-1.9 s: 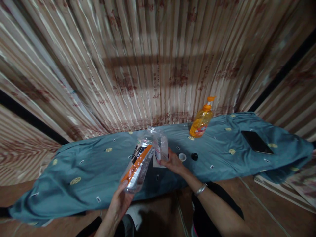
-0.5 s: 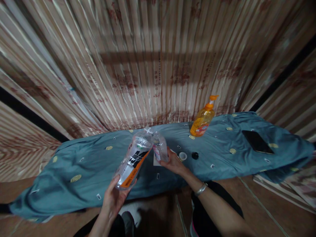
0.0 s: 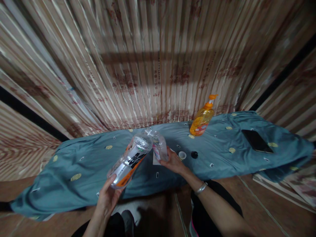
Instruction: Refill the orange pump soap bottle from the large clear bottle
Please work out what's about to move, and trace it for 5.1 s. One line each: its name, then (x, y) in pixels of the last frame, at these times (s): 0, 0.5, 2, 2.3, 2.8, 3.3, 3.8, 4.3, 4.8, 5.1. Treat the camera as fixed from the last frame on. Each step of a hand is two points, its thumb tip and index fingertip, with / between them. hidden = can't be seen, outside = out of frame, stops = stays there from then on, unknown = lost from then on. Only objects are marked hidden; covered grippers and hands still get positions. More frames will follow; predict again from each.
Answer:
large clear bottle with orange and silver label: (130, 161) (125, 162) (120, 159) (120, 160) (119, 159) (119, 159) (120, 160) (120, 162) stops
left hand: (118, 174)/(116, 161) (112, 175)/(108, 164) (107, 173)/(97, 162) (107, 171)/(98, 161) (107, 172)/(95, 160) (108, 171)/(94, 159) (108, 172)/(95, 160) (109, 176)/(94, 160) (113, 179)/(93, 162) (114, 179)/(92, 163)

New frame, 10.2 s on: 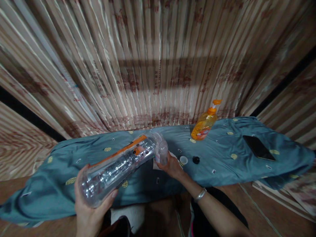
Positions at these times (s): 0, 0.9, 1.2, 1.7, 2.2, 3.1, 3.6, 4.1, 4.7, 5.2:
large clear bottle with orange and silver label: (118, 167) (119, 167) (119, 167) (118, 167) (119, 167) (119, 167) (120, 168) (123, 168) (124, 170) (125, 170)
left hand: (117, 183)/(87, 165) (117, 183)/(89, 165) (117, 184)/(88, 165) (120, 185)/(89, 164) (120, 185)/(88, 165) (120, 185)/(88, 165) (119, 184)/(89, 166) (119, 186)/(89, 169) (119, 187)/(90, 171) (117, 189)/(89, 173)

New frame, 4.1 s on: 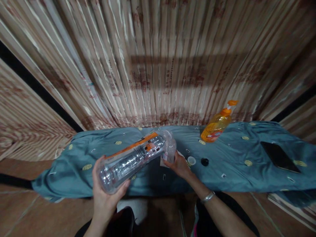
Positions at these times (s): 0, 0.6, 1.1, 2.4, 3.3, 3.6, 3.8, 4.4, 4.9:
large clear bottle with orange and silver label: (133, 159) (134, 161) (135, 161) (138, 159) (138, 159) (141, 162) (150, 162) (134, 151) (129, 153)
left hand: (129, 175)/(104, 157) (130, 176)/(105, 158) (128, 177)/(104, 160) (132, 177)/(107, 159) (131, 178)/(107, 159) (135, 179)/(110, 159) (135, 178)/(123, 160) (121, 166)/(116, 157) (115, 170)/(111, 158)

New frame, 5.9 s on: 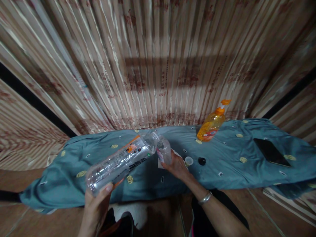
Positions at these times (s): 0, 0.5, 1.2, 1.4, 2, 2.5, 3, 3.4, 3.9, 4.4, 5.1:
large clear bottle with orange and silver label: (123, 163) (125, 163) (127, 165) (127, 165) stops
left hand: (113, 177)/(105, 165) (120, 180)/(100, 166) (127, 183)/(100, 167) (127, 183)/(99, 167) (126, 182)/(98, 166) stops

